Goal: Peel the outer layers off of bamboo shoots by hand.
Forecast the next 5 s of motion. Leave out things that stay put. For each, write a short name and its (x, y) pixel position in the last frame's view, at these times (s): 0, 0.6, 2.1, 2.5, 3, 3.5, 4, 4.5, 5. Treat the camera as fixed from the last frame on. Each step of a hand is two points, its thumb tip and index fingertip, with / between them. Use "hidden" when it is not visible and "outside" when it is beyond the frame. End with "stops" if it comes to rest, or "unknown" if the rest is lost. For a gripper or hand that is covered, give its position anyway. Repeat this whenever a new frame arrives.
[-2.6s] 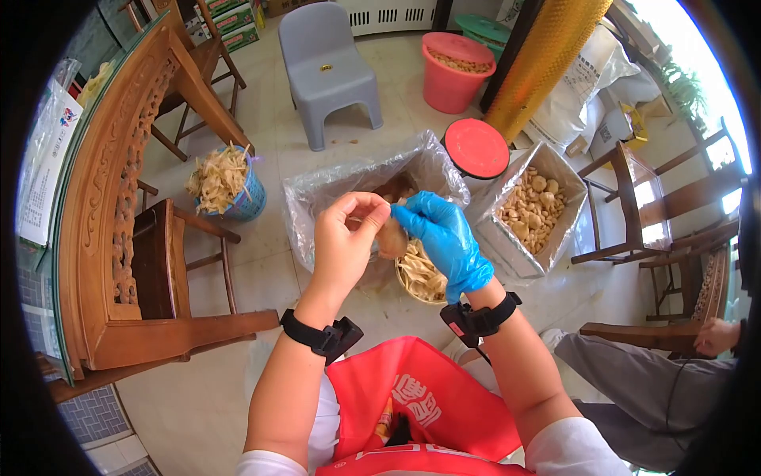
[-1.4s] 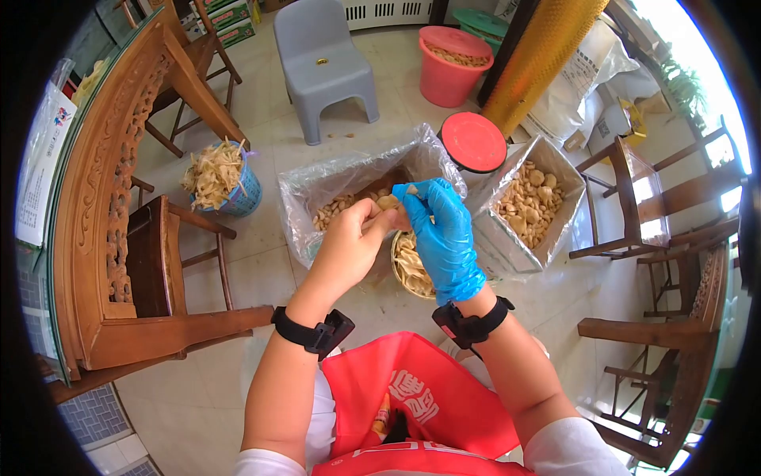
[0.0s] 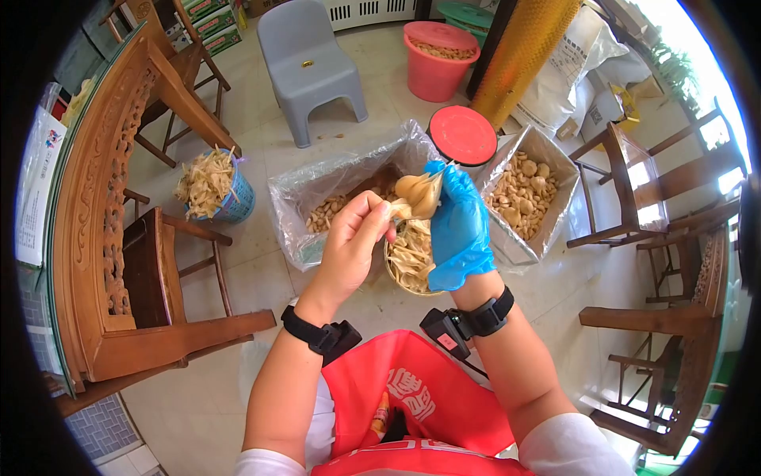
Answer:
tan garlic-like bulb: (420, 194) (394, 215) hidden hidden hidden hidden hidden hidden (425, 225)
small tan clove with husk: (398, 211) hidden (392, 212) (383, 211) (379, 214) (372, 209) (351, 210) (358, 211) (367, 211)
left hand: (383, 206)/(388, 225) (393, 218)/(402, 230) (390, 219)/(388, 211) (384, 211)/(385, 204) (382, 216)/(382, 208) (377, 206)/(379, 207) (357, 204)/(356, 205) (358, 203)/(358, 199) (370, 214)/(371, 208)
right hand: (453, 169)/(434, 168) (393, 192)/(386, 188) (397, 212)/(397, 203) (398, 205)/(400, 201) (396, 227)/(399, 210) (388, 217)/(386, 208) (425, 223)/(434, 225) (378, 227)/(389, 224) (416, 192)/(412, 199)

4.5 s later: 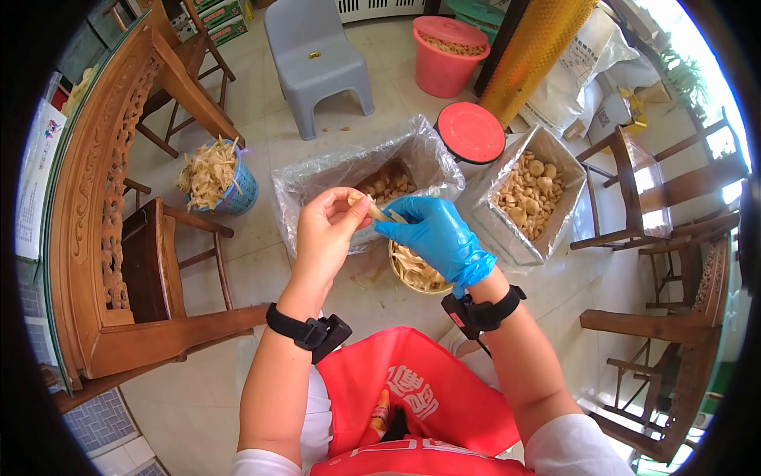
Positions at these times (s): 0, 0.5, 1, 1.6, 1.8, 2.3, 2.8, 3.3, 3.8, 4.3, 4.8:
tan garlic-like bulb: hidden (436, 224) (463, 214) (417, 242) (420, 244) (418, 232) (415, 220) (413, 208) (379, 202) stops
small tan clove with husk: (366, 207) (375, 207) (372, 209) (353, 197) (348, 194) (334, 185) hidden hidden hidden hidden hidden
left hand: (366, 199)/(366, 195) (379, 211)/(380, 204) (376, 209)/(375, 197) (385, 209)/(384, 197) (386, 211)/(385, 201) (341, 186)/(334, 179) (325, 180)/(301, 165) (421, 219)/(415, 196) (379, 197)/(373, 187) (384, 202)/(389, 188) (408, 207)/(394, 189)
right hand: (387, 224)/(397, 221) (428, 190)/(422, 196) (460, 177)/(450, 183) (396, 216)/(409, 226) (399, 218)/(413, 226) (448, 231)/(458, 218) (443, 229)/(453, 225) (451, 172)/(418, 172) (401, 202)/(398, 198) (408, 195)/(401, 195) (406, 197)/(402, 198)

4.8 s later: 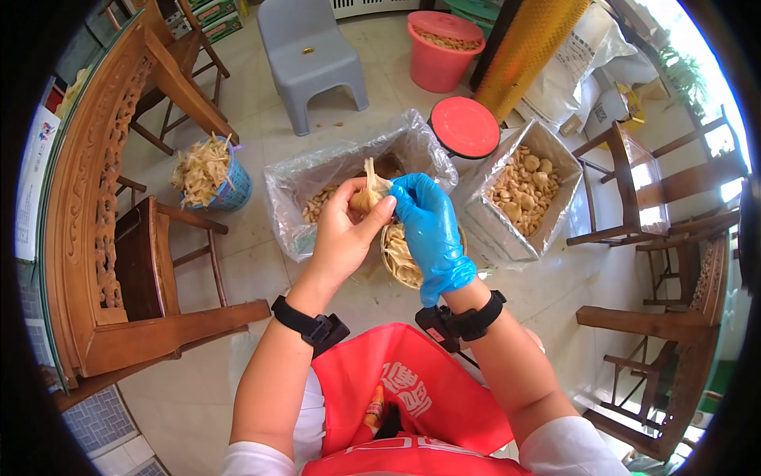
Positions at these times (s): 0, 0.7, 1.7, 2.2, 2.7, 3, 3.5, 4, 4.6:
tan garlic-like bulb: (371, 199) (368, 194) (379, 196) (393, 223) (391, 217) (386, 224) (362, 230) (343, 211) (374, 225)
left hand: (396, 203)/(383, 185) (387, 207)/(374, 180) (381, 204)/(375, 178) (402, 225)/(399, 196) (401, 215)/(396, 186) (377, 189)/(395, 191) (347, 186)/(370, 198) (323, 179)/(348, 192) (366, 195)/(376, 207)
right hand: (394, 192)/(391, 193) (399, 181)/(399, 187) (428, 222)/(432, 212) (400, 210)/(390, 196) (406, 188)/(401, 189) (406, 200)/(395, 181) (385, 219)/(364, 203) (414, 191)/(413, 184) (389, 213)/(387, 200)

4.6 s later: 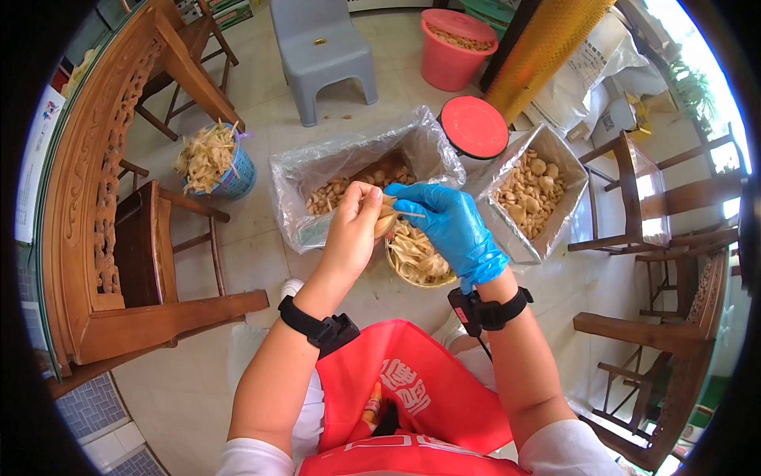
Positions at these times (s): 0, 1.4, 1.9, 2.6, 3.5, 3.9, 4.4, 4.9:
tan garlic-like bulb: (384, 219) (394, 214) (397, 236) (382, 222) (373, 213) (372, 209) (381, 219) (380, 211)
left hand: (378, 188)/(387, 201) (383, 182)/(388, 187) (395, 202)/(399, 207) (368, 200)/(367, 188) (367, 192)/(373, 190) (382, 202)/(384, 193) (383, 220)/(383, 202) (373, 221)/(379, 204)
right hand: (401, 208)/(399, 195) (408, 188)/(408, 189) (465, 164)/(454, 169) (379, 197)/(371, 184) (381, 206)/(377, 199) (391, 209)/(389, 203) (391, 219)/(390, 207) (394, 207)/(396, 205)

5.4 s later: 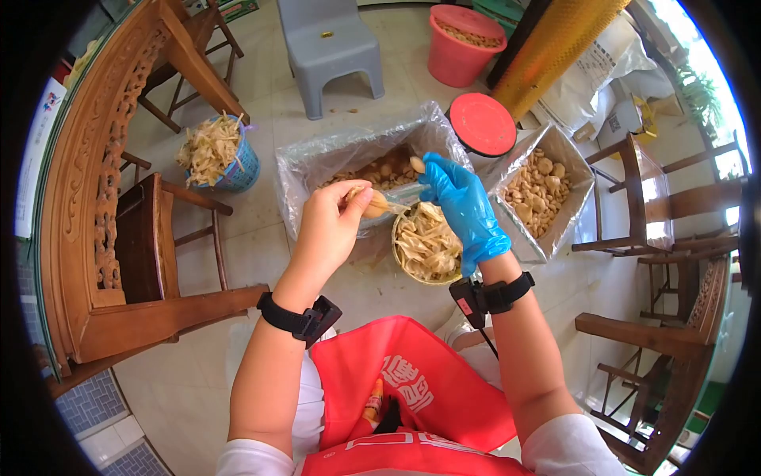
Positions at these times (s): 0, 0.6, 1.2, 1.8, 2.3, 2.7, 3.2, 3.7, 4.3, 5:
tan garlic-like bulb: (370, 202) (376, 206) (388, 215) (396, 216) (382, 202) (395, 205) (386, 209) (378, 201) (398, 210) (388, 195)
left hand: (366, 192)/(365, 188) (366, 176)/(370, 186) (400, 222)/(403, 197) (408, 222)/(414, 211) (398, 201)/(399, 196) (393, 197)/(394, 199) (395, 209)/(391, 203) (373, 185)/(375, 181) (399, 201)/(401, 206) (383, 187)/(390, 191)
right hand: (430, 168)/(425, 164) (389, 214)/(381, 185) (391, 218)/(386, 192) (401, 196)/(402, 203) (455, 201)/(465, 207) (411, 229)/(405, 174) (419, 192)/(416, 189) (408, 198)/(405, 164) (402, 194)/(411, 203) (416, 178)/(424, 191)

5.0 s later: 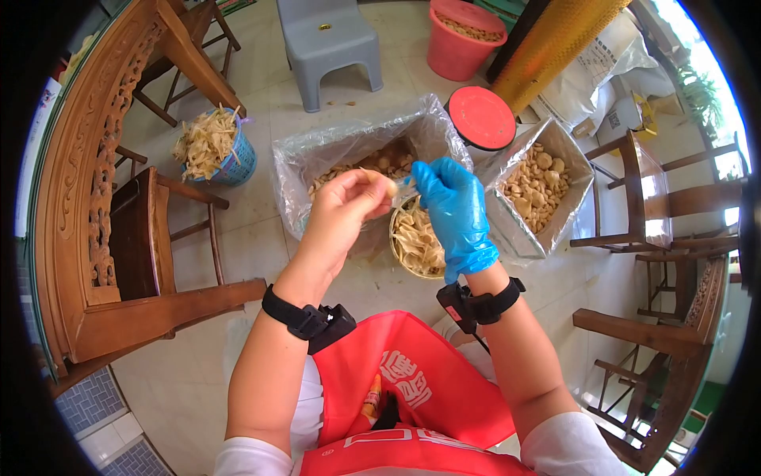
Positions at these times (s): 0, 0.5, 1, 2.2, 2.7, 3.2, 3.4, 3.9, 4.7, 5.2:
tan garlic-like bulb: (388, 188) (362, 182) (382, 189) (338, 166) hidden hidden hidden hidden hidden hidden
left hand: (382, 180)/(389, 184) (372, 192)/(364, 188) (389, 202)/(383, 191) (350, 185)/(334, 170) (349, 205)/(329, 188) (337, 231)/(319, 213) (337, 223)/(320, 204) (360, 218)/(348, 196) (369, 219)/(364, 203) (364, 226)/(356, 207)
right hand: (416, 171)/(424, 183) (421, 166)/(425, 151) (390, 197)/(391, 188) (424, 178)/(426, 172) (433, 185)/(441, 167) (397, 157)/(402, 151) (397, 161)/(400, 157) (382, 168)/(386, 157) (367, 187)/(383, 174) (361, 190)/(365, 184)

